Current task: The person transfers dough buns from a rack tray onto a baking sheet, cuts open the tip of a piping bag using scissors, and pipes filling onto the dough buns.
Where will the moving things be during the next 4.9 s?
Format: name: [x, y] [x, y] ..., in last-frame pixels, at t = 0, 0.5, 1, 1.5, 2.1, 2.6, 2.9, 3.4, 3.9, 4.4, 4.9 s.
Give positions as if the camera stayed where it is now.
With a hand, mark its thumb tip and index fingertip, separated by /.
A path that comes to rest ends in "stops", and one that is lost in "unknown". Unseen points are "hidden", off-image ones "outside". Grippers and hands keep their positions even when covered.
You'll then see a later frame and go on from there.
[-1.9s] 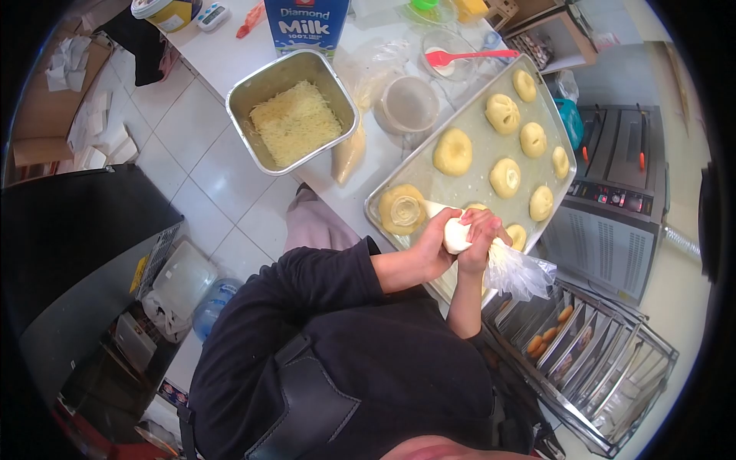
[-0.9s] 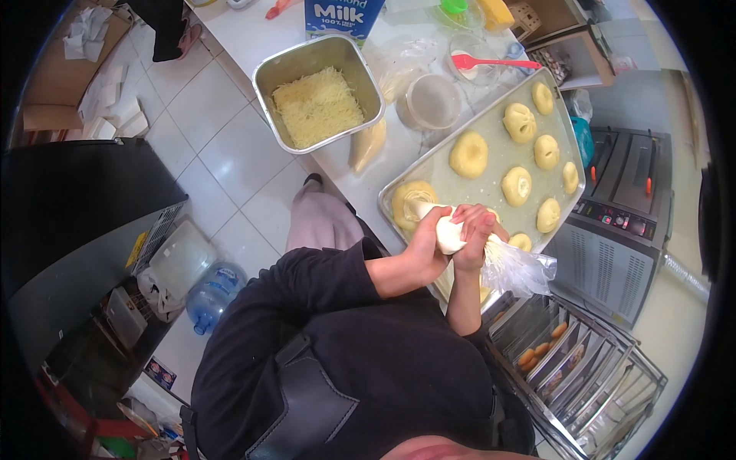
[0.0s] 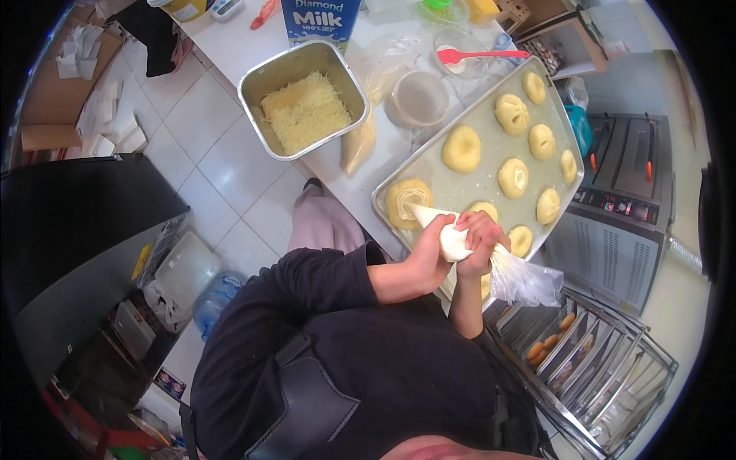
piping bag with white cream: [455, 242] [452, 229] [462, 227] [467, 235] [497, 267] [532, 283] [527, 269] [518, 256] stops
left hand: [451, 216]/[467, 221] [446, 205]/[460, 208] [458, 203]/[471, 207] [466, 212]/[478, 217] [494, 242]/[502, 249] [541, 275]/[540, 274] [531, 246]/[532, 261] [519, 241]/[524, 252] [519, 237]/[523, 248] [511, 241]/[519, 252] [519, 242]/[526, 254]
right hand: [498, 227]/[473, 245] [494, 209]/[470, 230] [505, 210]/[479, 229] [509, 218]/[485, 237] [539, 273]/[519, 266] [559, 306]/[545, 296] [563, 274]/[538, 276] [544, 253]/[525, 253] [548, 248]/[527, 257] [554, 247]/[533, 250] [556, 252]/[535, 255]

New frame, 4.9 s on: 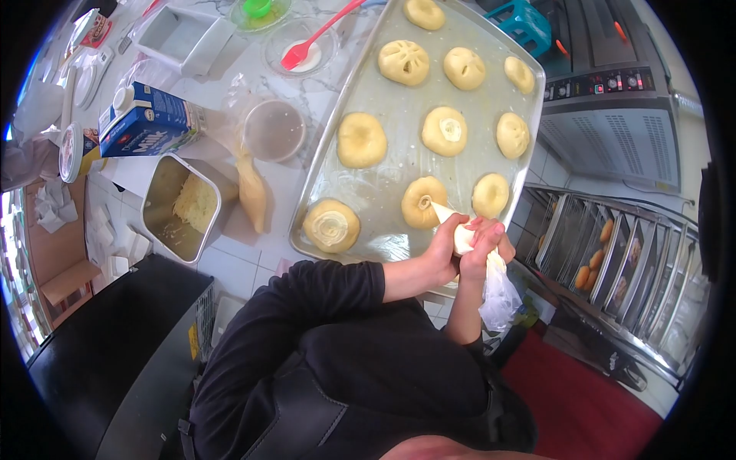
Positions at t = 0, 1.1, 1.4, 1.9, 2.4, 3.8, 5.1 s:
piping bag with white cream: [465, 238] [462, 247] [462, 238] [470, 246] [477, 259] [531, 312] [468, 227]
left hand: [464, 215]/[481, 224] [461, 225]/[477, 231] [458, 214]/[475, 220] [468, 223]/[486, 230] [468, 234]/[478, 237] [485, 332]/[486, 322] [470, 207]/[483, 212]
right hand: [504, 221]/[483, 229] [501, 236]/[474, 242] [503, 227]/[478, 243] [510, 234]/[486, 251] [512, 264]/[502, 251] [562, 335]/[554, 314] [501, 230]/[478, 221]

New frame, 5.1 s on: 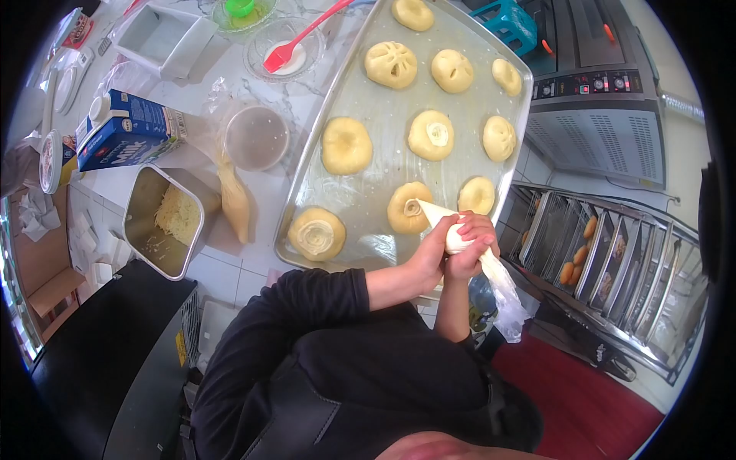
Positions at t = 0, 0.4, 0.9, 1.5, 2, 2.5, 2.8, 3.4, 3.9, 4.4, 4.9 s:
left hand: [459, 216]/[472, 220] [449, 217]/[462, 216] [448, 226]/[462, 227] [457, 217]/[473, 218] [444, 214]/[462, 215] [451, 228]/[467, 229] [458, 221]/[475, 224] [442, 212]/[462, 214] [452, 227]/[470, 230] [456, 211]/[473, 213] [443, 208]/[463, 209]
right hand: [492, 242]/[468, 231] [484, 240]/[459, 226] [485, 231]/[463, 244] [494, 225]/[471, 235] [484, 219]/[462, 232] [491, 230]/[469, 244] [498, 226]/[475, 238] [486, 214]/[465, 230] [495, 228]/[474, 242] [500, 214]/[476, 227] [487, 208]/[466, 226]

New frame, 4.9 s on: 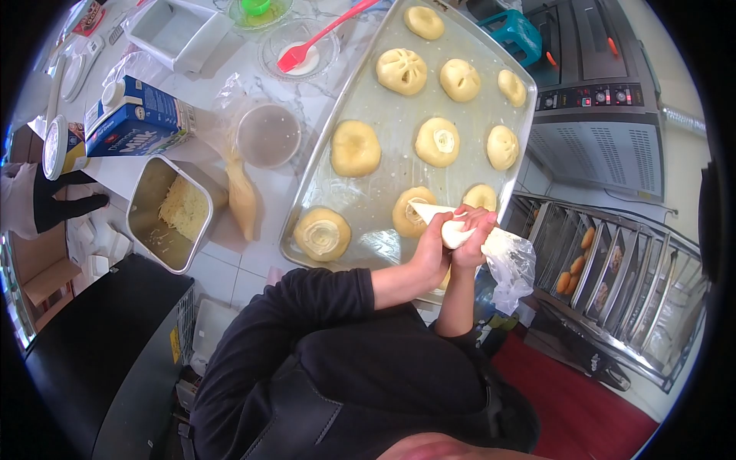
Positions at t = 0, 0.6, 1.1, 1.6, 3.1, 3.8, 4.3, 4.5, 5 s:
piping bag with white cream: [457, 233] [461, 249] [470, 242] [460, 230] [470, 246] [463, 232] [472, 237] stops
left hand: [449, 213]/[467, 214] [451, 232]/[467, 234] [463, 224]/[481, 226] [452, 212]/[470, 212] [461, 229]/[478, 231] [453, 214]/[470, 215] [464, 221]/[479, 222] [464, 230]/[478, 230] [463, 222]/[481, 224]
right hand: [492, 213]/[471, 230] [494, 230]/[475, 246] [506, 225]/[486, 241] [496, 209]/[477, 227] [504, 226]/[485, 245] [497, 210]/[478, 230] [508, 218]/[490, 237] [507, 228]/[488, 246] [508, 227]/[487, 243]

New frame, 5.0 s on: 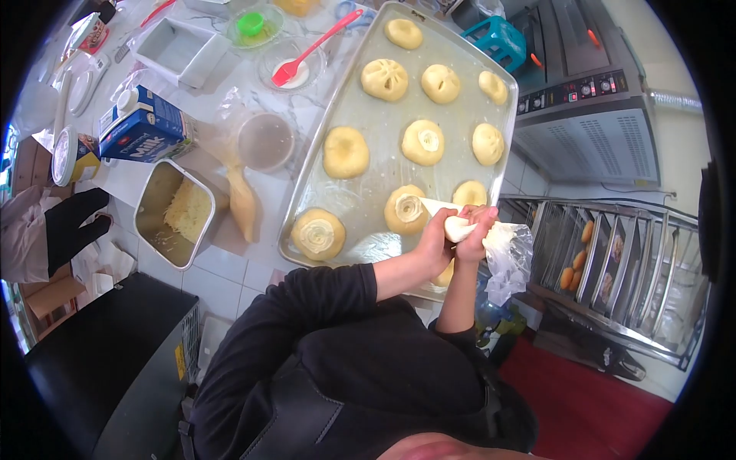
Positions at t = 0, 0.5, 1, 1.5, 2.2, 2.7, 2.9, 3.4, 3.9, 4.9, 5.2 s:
piping bag with white cream: [461, 228] [462, 239] [480, 257] [483, 281] [371, 147] [358, 145] [362, 148] [363, 148] [360, 139] [359, 140] [364, 149]
left hand: [451, 211]/[468, 213] [452, 222]/[469, 224] [476, 252]/[479, 237] [478, 271]/[489, 266] [347, 130]/[387, 130] [347, 133]/[373, 128] [351, 138]/[375, 134] [349, 138]/[373, 129] [350, 130]/[376, 120] [354, 133]/[373, 119] [355, 143]/[375, 128]
right hand: [492, 208]/[474, 227] [492, 218]/[476, 237] [514, 277]/[501, 260] [528, 284]/[504, 288] [380, 114]/[374, 143] [362, 110]/[359, 140] [367, 115]/[364, 144] [365, 117]/[363, 140] [367, 109]/[366, 136] [363, 106]/[362, 134] [368, 110]/[364, 139]

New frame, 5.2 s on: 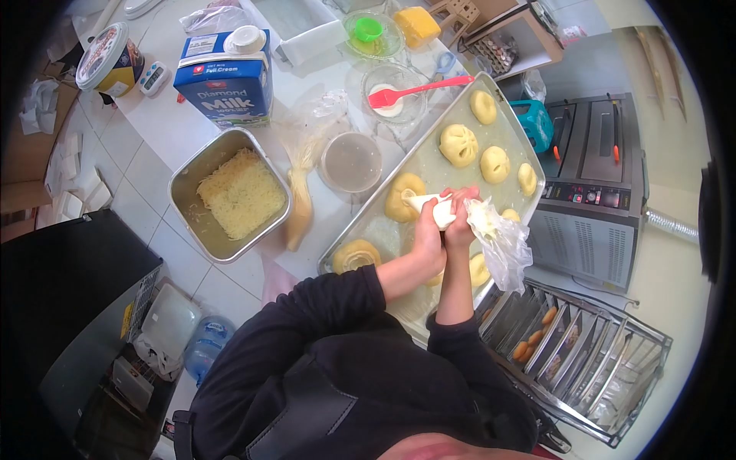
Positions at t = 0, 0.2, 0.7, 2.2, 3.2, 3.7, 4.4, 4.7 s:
right hand: [473, 190]/[457, 209] [475, 196]/[462, 216] [467, 190]/[462, 201] [467, 186]/[464, 196] [475, 197]/[470, 210] [470, 183]/[466, 193] [468, 182]/[458, 201] [468, 191]/[459, 206]

